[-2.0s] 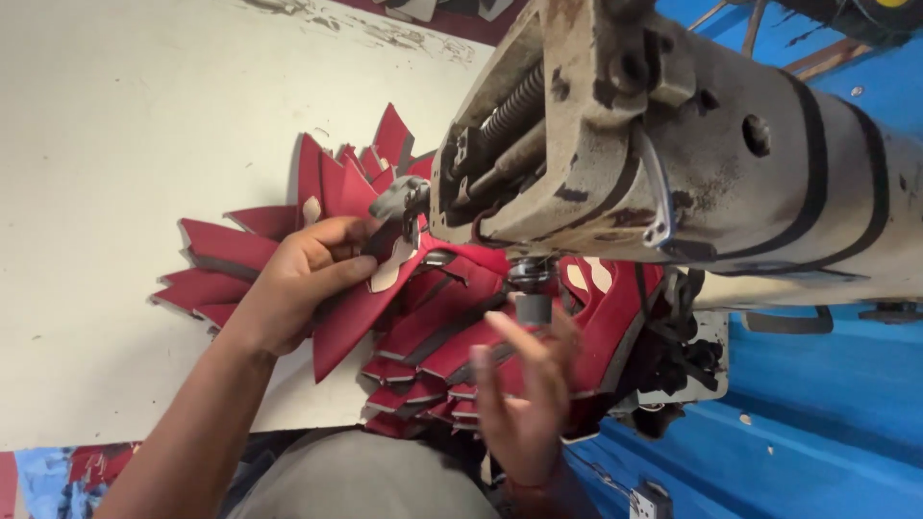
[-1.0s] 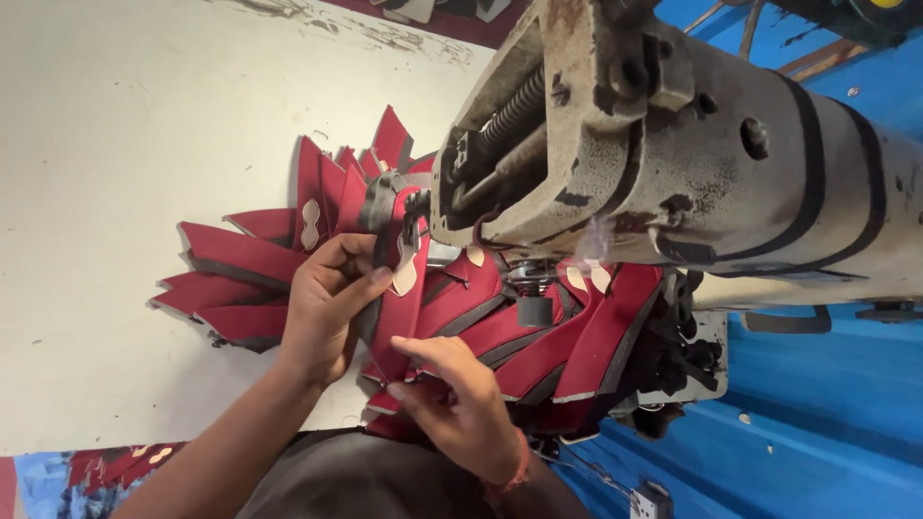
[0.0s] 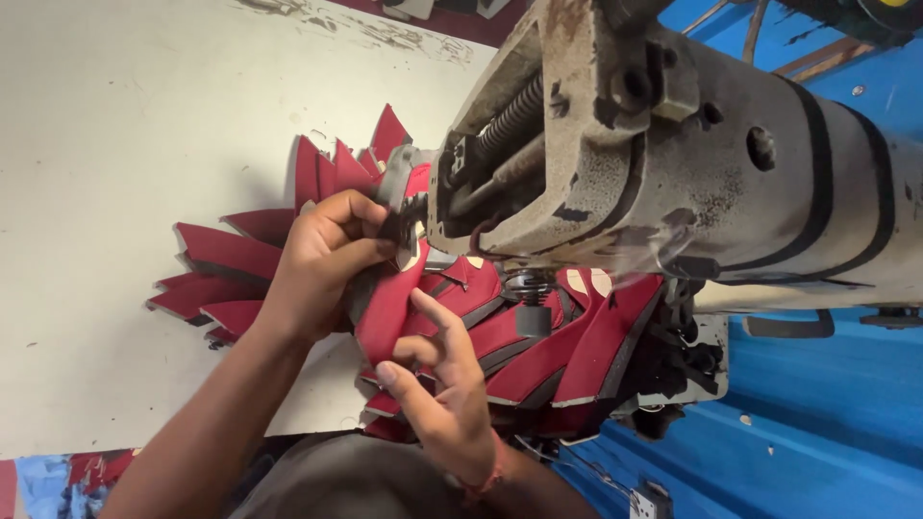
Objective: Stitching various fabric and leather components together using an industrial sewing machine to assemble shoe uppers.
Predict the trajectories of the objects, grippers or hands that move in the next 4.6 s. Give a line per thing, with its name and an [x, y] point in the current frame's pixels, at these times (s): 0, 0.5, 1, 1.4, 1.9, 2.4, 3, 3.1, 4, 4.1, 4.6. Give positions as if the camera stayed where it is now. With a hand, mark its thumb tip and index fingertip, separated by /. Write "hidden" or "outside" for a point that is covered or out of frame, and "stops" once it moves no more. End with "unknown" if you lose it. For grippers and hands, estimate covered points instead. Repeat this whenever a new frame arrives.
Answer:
red shoe upper with cream patches and grey trim: [402, 259] [399, 233] [394, 224] [398, 229] [397, 230] [393, 299] [375, 292] [373, 293] [380, 286] [380, 287] [338, 238]
left hand: [386, 246]/[381, 224] [380, 239]/[371, 224] [385, 256]/[362, 247] [401, 285]/[375, 241] [367, 214]/[399, 198] [394, 279]/[396, 226] [383, 261]/[409, 219] [385, 259]/[410, 218] [392, 254]/[415, 192] [394, 263]/[420, 199] [328, 213]/[349, 179]
right hand: [388, 371]/[417, 296] [421, 355]/[430, 287] [482, 308]/[469, 278] [457, 323]/[454, 289] [459, 284]/[489, 250] [420, 342]/[434, 279] [412, 369]/[414, 326] [414, 380]/[418, 328] outside outside outside

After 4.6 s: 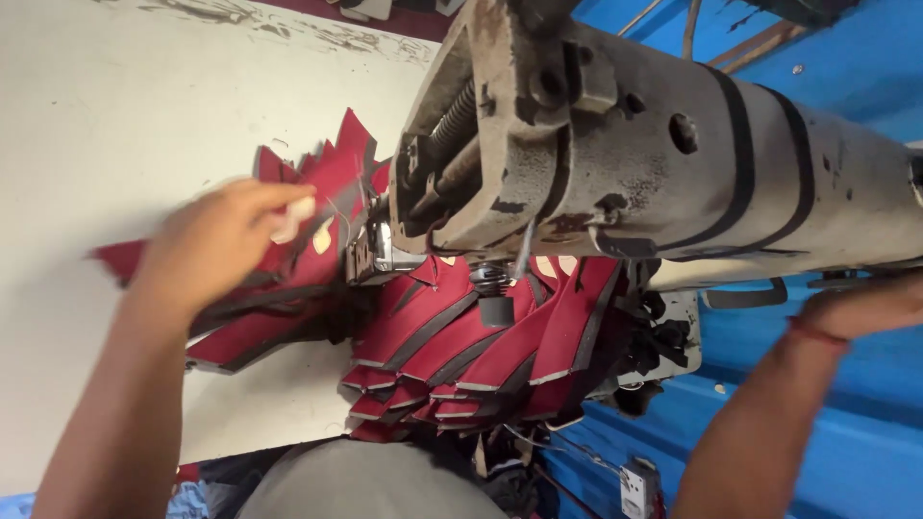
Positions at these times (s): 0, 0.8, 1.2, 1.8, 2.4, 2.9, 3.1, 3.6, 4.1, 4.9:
red shoe upper with cream patches and grey trim: [300, 248] [268, 308] stops
red shoe upper with cream patches and grey trim: hidden hidden hidden hidden hidden hidden [469, 329] [426, 329] [415, 329] [390, 342]
bunch of red shoe uppers with black straps: [570, 320] [598, 336] [608, 337] [597, 344] [602, 361] [522, 365] [520, 346] [495, 357] [463, 359] [463, 359]
left hand: [286, 224]/[306, 189] [596, 373]/[595, 276] [586, 363]/[594, 271] [591, 405]/[592, 301] [562, 439]/[600, 323] [469, 402]/[451, 294] [519, 394]/[497, 288] [446, 386]/[452, 316] [396, 360]/[405, 325] [343, 322]/[355, 334]
right hand: outside/[903, 236] [627, 384]/[658, 359] [585, 398]/[664, 367] [568, 405]/[635, 369] [561, 423]/[663, 395] [548, 379]/[619, 358] [552, 359]/[619, 341] [503, 417]/[525, 401] [498, 398]/[508, 365] [430, 335]/[433, 323]

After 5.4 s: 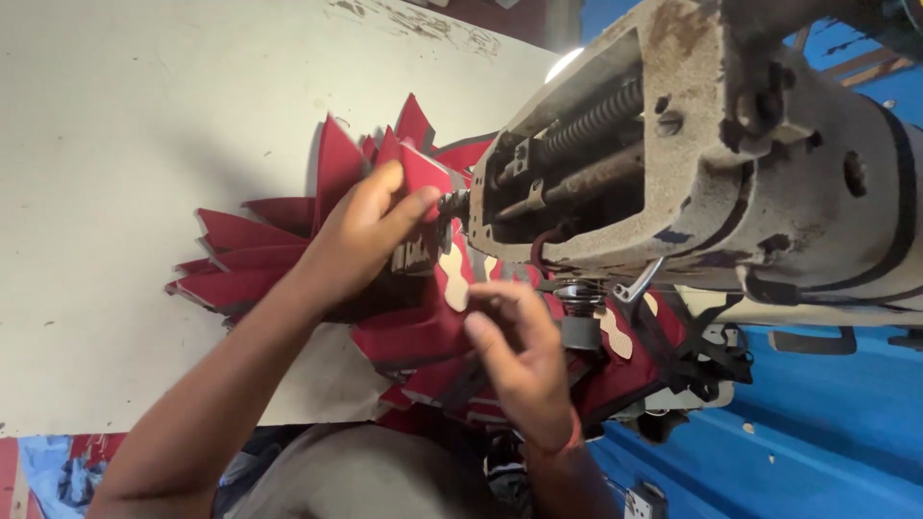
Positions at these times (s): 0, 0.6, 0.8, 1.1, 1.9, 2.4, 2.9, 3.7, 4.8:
red shoe upper with cream patches and grey trim: [436, 288] [423, 291] [422, 291] [419, 290] [402, 274] [426, 267] [435, 269] [436, 243] [441, 236]
left hand: [422, 209]/[407, 226] [406, 209]/[410, 184] [388, 243]/[388, 218] [417, 278]/[416, 231] [399, 261]/[415, 229] [428, 277]/[430, 237] [429, 250]/[422, 212] [431, 226]/[439, 199] [421, 221]/[402, 188]
right hand: [475, 321]/[477, 292] [437, 345]/[447, 297] [435, 347]/[445, 308] [413, 352]/[424, 304] [393, 348]/[404, 288] [474, 334]/[470, 296] [473, 332]/[470, 291] [460, 325]/[465, 279] [442, 357]/[446, 303]

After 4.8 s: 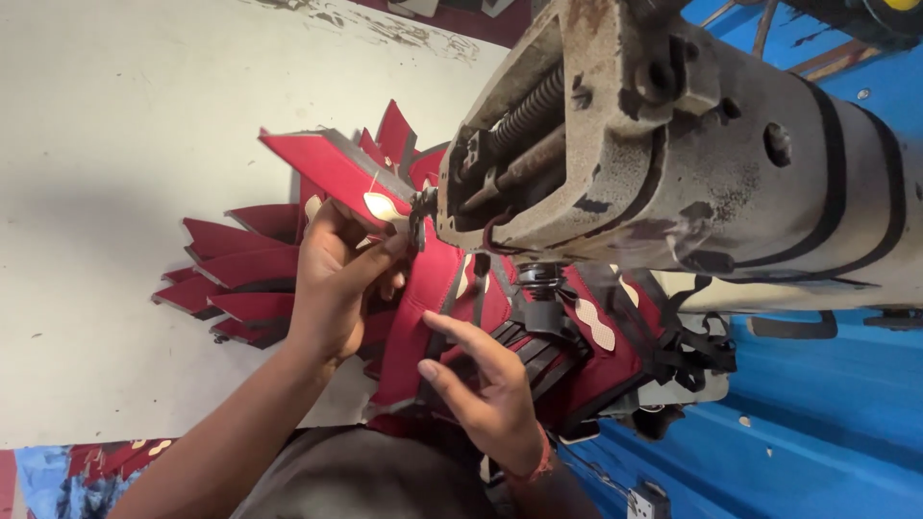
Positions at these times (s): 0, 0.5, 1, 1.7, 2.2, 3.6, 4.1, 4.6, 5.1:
red shoe upper with cream patches and grey trim: [418, 252] [420, 256] [424, 257] [402, 269] [396, 278] [406, 259] [406, 240] [403, 228] [410, 224]
left hand: [396, 239]/[378, 208] [394, 241]/[384, 205] [371, 220]/[370, 179] [362, 260]/[375, 238] [378, 284]/[383, 263] [390, 245]/[399, 234] [387, 237]/[388, 228] [383, 245]/[369, 243] [403, 290]/[378, 253]
right hand: [424, 372]/[428, 318] [412, 366]/[419, 315] [400, 365]/[405, 312] [518, 340]/[534, 318] [364, 406]/[360, 341] [379, 362]/[410, 299] [419, 350]/[430, 281] [470, 314]/[456, 268] [463, 310]/[458, 266]

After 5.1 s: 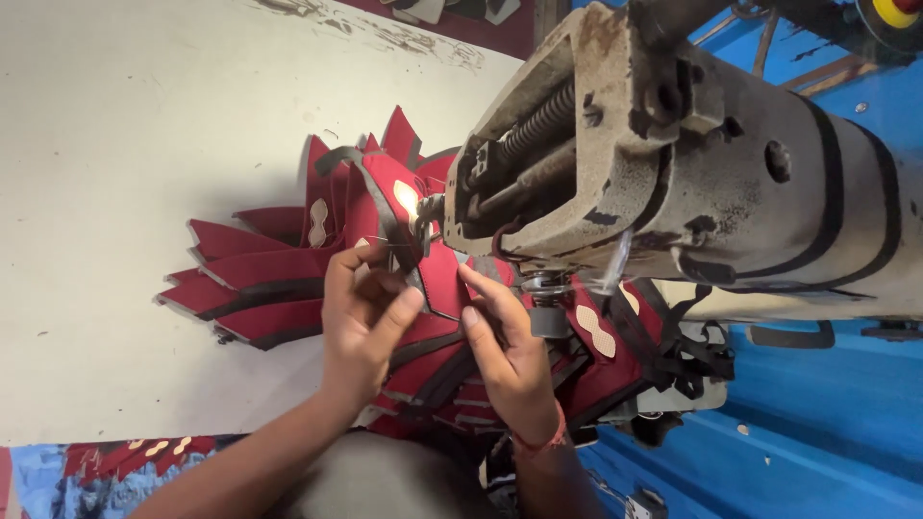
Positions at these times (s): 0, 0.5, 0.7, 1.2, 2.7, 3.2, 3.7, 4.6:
red shoe upper with cream patches and grey trim: [418, 228] [413, 242] [439, 254] [405, 288] [427, 300] [391, 254] [416, 257] [294, 239]
red shoe upper with cream patches and grey trim: [437, 332] [437, 332] [437, 332] [437, 332] [437, 332] [437, 332] [437, 332] [526, 348]
left hand: [410, 294]/[386, 257] [368, 241]/[396, 221] [357, 214]/[395, 192] [395, 273]/[410, 235] [415, 277]/[416, 216] [331, 216]/[357, 202] [360, 272]/[362, 257] [448, 385]/[445, 357]
right hand: [470, 314]/[466, 270] [483, 296]/[486, 257] [486, 276]/[488, 251] [410, 347]/[410, 288] unknown

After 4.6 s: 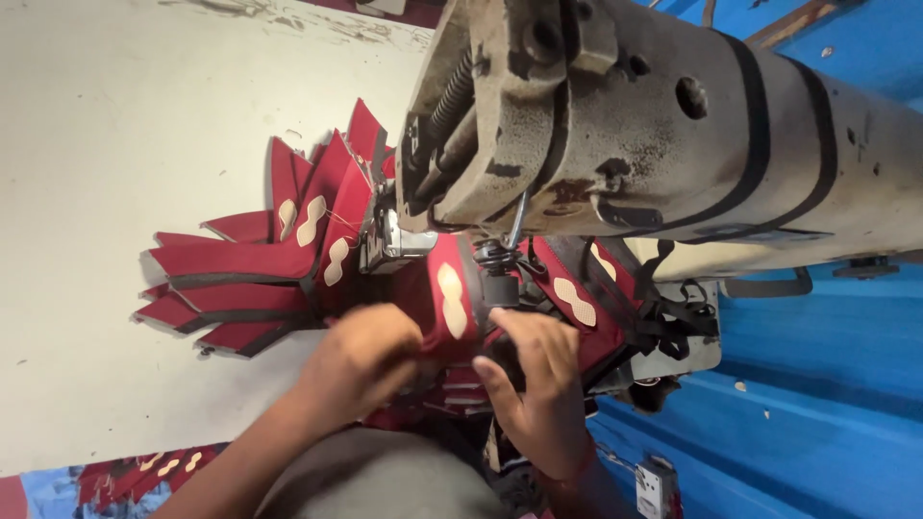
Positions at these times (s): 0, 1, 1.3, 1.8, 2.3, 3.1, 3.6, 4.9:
red shoe upper with cream patches and grey trim: [440, 310] [352, 289] [338, 292] [329, 281] [352, 270] [362, 255] [356, 237] [374, 226]
left hand: [419, 372]/[413, 343] [362, 286]/[367, 251] [354, 274]/[368, 238] [339, 263]/[358, 229] [360, 267]/[359, 233] [361, 246]/[367, 204] [361, 218]/[381, 193] [356, 216]/[340, 184]
right hand: [478, 359]/[495, 319] [387, 365]/[391, 296] [366, 358]/[375, 282] [353, 353]/[362, 280] [408, 334]/[401, 283] [423, 307]/[413, 266] [399, 319]/[390, 262] [378, 364]/[373, 300]

